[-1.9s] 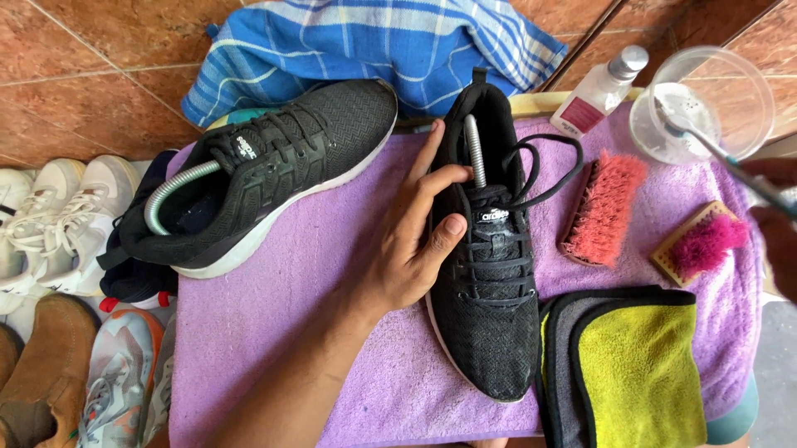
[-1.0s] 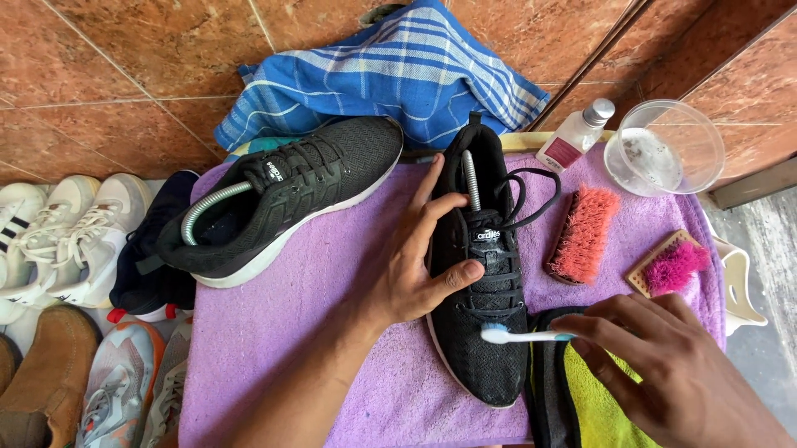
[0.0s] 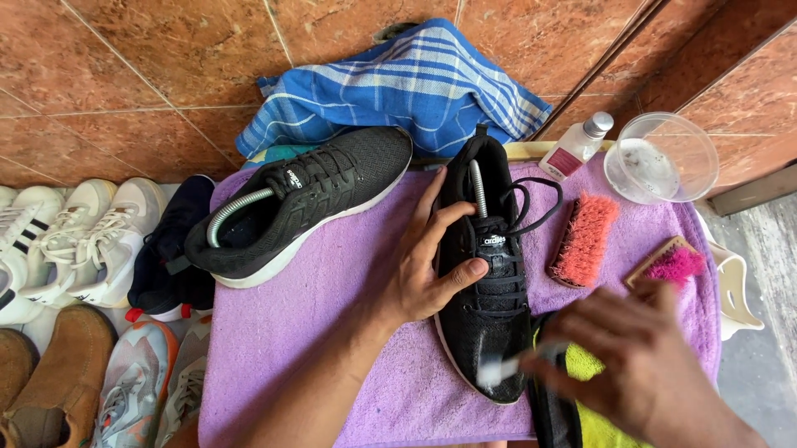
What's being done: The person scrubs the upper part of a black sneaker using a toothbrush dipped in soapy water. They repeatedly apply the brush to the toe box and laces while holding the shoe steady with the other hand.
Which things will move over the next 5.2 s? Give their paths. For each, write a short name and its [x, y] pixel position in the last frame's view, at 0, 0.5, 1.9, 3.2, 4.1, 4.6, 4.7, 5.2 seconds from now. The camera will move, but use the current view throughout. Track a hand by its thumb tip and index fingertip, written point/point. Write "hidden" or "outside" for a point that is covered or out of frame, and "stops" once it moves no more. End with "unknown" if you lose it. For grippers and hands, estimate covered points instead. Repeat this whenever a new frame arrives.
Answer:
white and blue toothbrush: [545, 352] [538, 318] [541, 303] [550, 291] [545, 344] [527, 321] [537, 301] [521, 321]
black sneaker with loose laces: [486, 268] [486, 265] [484, 238] stops
left hand: [480, 268]/[474, 209] [480, 265]/[474, 207] [485, 204]/[475, 187] [482, 223]/[476, 183] [485, 224]/[478, 179] [485, 220]/[500, 206] [486, 219]/[498, 205] [487, 219]/[489, 198]
right hand: [518, 368]/[540, 349] [516, 328]/[548, 315] [507, 315]/[535, 295] [513, 300]/[558, 292] [520, 367]/[550, 340] [493, 339]/[528, 320] [504, 314]/[543, 293] [491, 343]/[521, 317]

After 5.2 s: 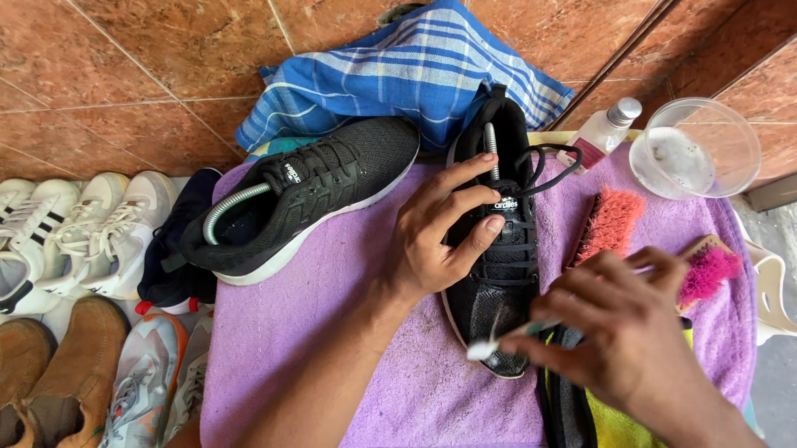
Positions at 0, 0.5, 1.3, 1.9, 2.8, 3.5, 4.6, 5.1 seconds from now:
white and blue toothbrush: [533, 329] [562, 340] [527, 321] [574, 303] [573, 349] [577, 322] [585, 340] [590, 326]
black sneaker with loose laces: [497, 239] [500, 236] [498, 237] [498, 239] [499, 256] [508, 250] stops
left hand: [496, 219]/[499, 195] [495, 219]/[493, 182] [496, 225]/[491, 164] [486, 218]/[489, 172] [502, 233]/[502, 192] [510, 245]/[518, 207] [497, 264]/[518, 204] [498, 267]/[511, 206]
right hand: [500, 351]/[533, 324] [535, 369]/[565, 341] [488, 334]/[528, 313] [544, 316]/[584, 299] [550, 383]/[571, 352] [551, 338]/[578, 315] [563, 370]/[583, 348] [563, 353]/[579, 330]

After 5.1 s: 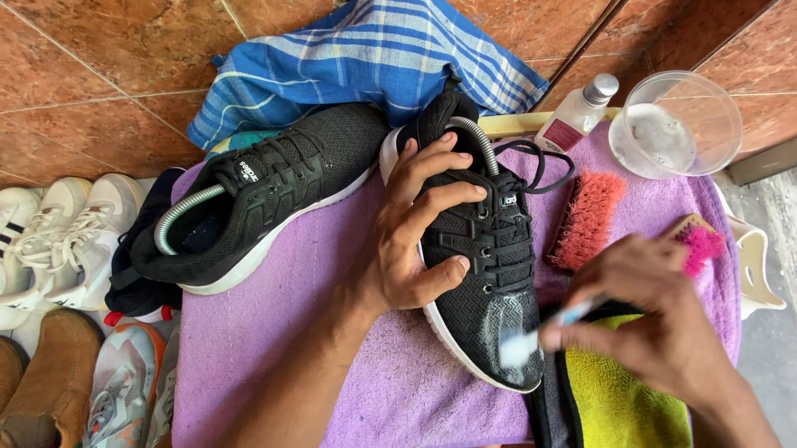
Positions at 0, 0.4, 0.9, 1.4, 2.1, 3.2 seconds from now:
white and blue toothbrush: [570, 316] [571, 324] [721, 161] [703, 167] [694, 188] [633, 319]
clear plastic bowl of soapy water: [675, 126] [675, 126] [675, 126] [675, 126] [678, 151] [683, 163]
right hand: [544, 346]/[560, 321] [546, 359]/[563, 334] [734, 172]/[746, 166] [708, 171]/[695, 148] [687, 196]/[684, 175] [620, 346]/[618, 316]

